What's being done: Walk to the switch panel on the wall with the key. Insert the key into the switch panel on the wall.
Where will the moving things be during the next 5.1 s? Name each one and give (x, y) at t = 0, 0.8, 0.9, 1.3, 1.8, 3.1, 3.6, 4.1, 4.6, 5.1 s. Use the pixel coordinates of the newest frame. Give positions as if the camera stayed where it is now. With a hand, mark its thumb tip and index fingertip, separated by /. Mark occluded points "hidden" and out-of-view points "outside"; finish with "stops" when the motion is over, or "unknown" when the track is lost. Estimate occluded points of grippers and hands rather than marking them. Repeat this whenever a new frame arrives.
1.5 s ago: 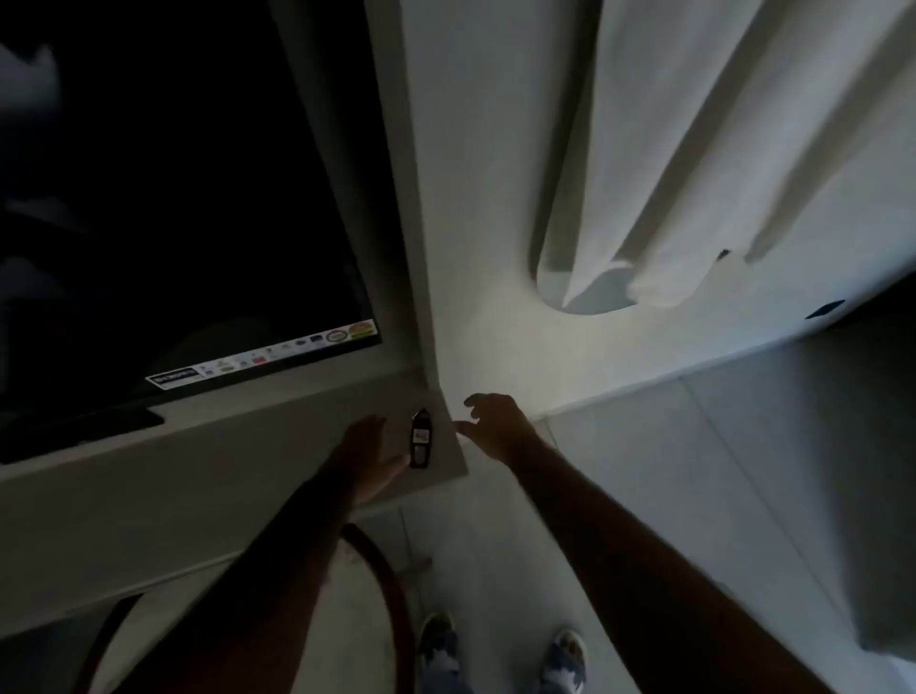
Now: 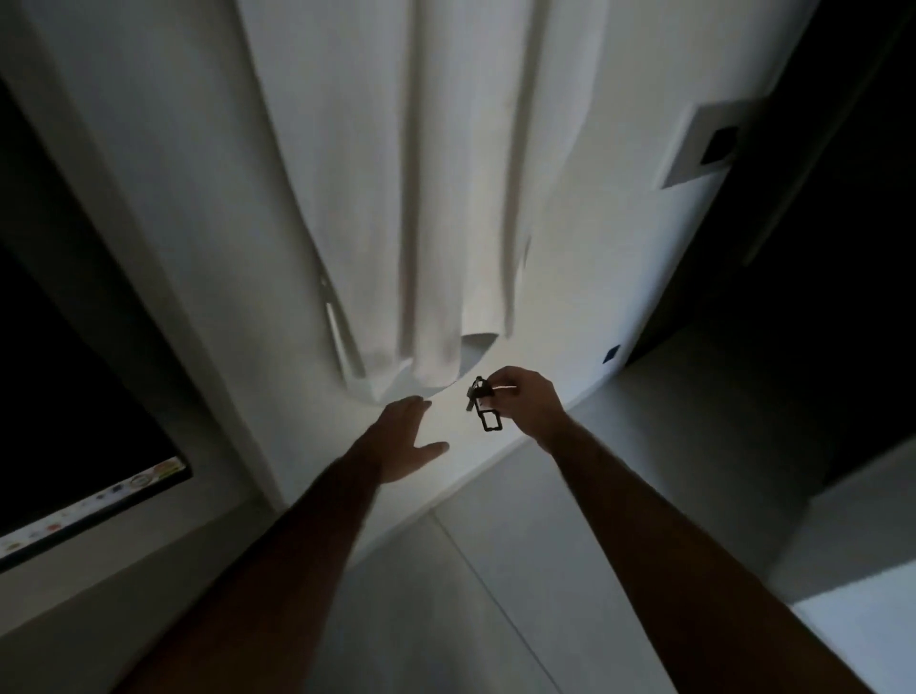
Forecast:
keys with black tag: (484, 402) (820, 211) (840, 197) (899, 142) outside (877, 96) (858, 86) (827, 84) (795, 78) (774, 93)
left hand: (446, 446)/(423, 404) (710, 253)/(689, 199) (725, 243)/(703, 188) (777, 169)/(757, 119) (844, 146)/(822, 97) (815, 98)/(811, 58) (794, 89)/(785, 55) (791, 77)/(782, 43) (772, 72)/(764, 40) (761, 67)/(756, 31)
right hand: (486, 411)/(491, 397) (811, 217)/(819, 200) (837, 202)/(841, 187) (897, 141)/(903, 125) outside (878, 101)/(884, 82) (861, 86)/(861, 71) (829, 81)/(827, 69) (791, 77)/(792, 64) (766, 92)/(771, 80)

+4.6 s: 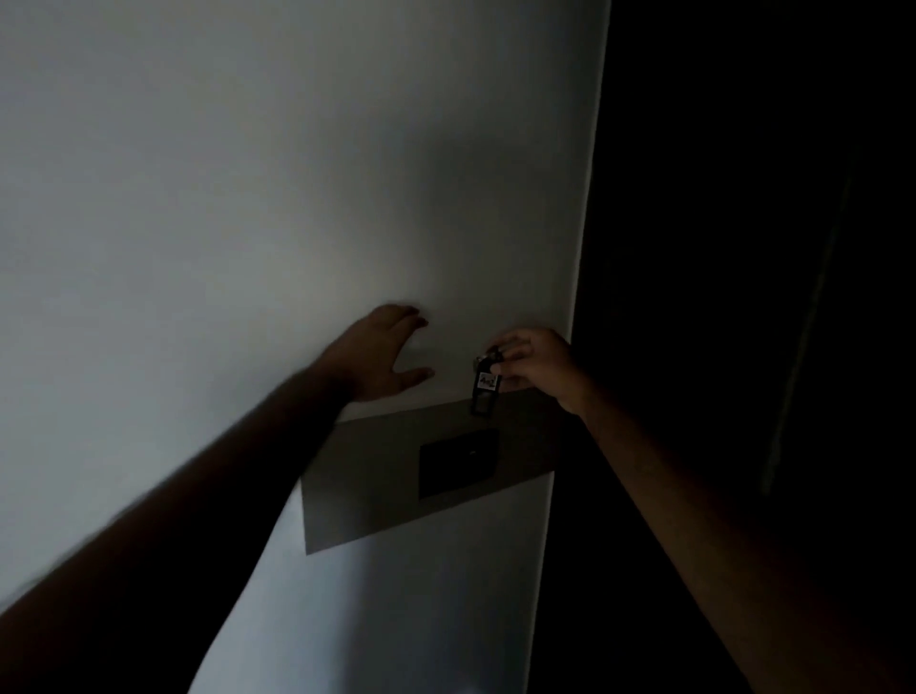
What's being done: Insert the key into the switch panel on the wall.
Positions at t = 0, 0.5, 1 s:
keys with black tag: (487, 381) (484, 397) (487, 416)
left hand: (429, 372)/(418, 321) (420, 362)/(396, 308) (430, 383)/(384, 319)
right hand: (495, 376)/(492, 355) (492, 390)/(485, 373) (493, 413)/(488, 397)

